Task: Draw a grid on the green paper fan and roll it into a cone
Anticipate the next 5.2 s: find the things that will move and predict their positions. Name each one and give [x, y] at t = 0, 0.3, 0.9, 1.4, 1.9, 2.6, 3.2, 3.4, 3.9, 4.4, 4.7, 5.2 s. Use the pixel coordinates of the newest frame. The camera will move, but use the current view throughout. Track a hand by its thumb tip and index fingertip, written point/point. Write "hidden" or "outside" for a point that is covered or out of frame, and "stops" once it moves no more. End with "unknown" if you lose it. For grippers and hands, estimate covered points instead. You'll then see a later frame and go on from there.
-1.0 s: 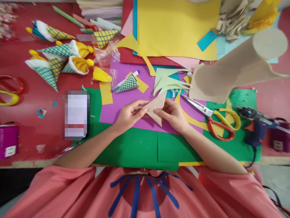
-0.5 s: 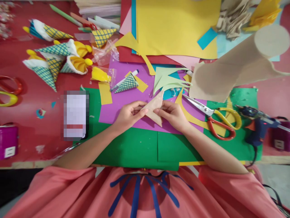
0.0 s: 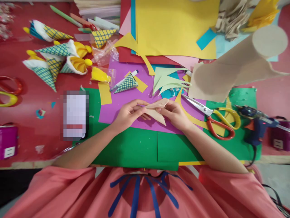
beige paper piece: [156, 110] [158, 112] [153, 110] [152, 111] [152, 109] [155, 112] [152, 110] [152, 110] [153, 111] [151, 110] [151, 111] [149, 114]
left hand: [147, 109]/[148, 106] [146, 110]/[150, 106] [146, 110]/[147, 104] [146, 107]/[146, 105] [146, 112]/[148, 107] [146, 117]/[153, 113] [146, 116]/[149, 114] [146, 116]/[149, 113] [145, 115]/[149, 112] [148, 114]/[150, 107] [148, 113]/[145, 109] [148, 118]/[149, 111]
right hand: [156, 109]/[154, 107] [160, 108]/[155, 105] [152, 120]/[153, 108] [151, 120]/[148, 110] [153, 115]/[151, 113] [156, 112]/[157, 111] [157, 112]/[159, 111] [157, 113]/[160, 110] [155, 112]/[152, 108] [159, 109]/[155, 106] [158, 110]/[150, 107] [156, 111]/[151, 112]

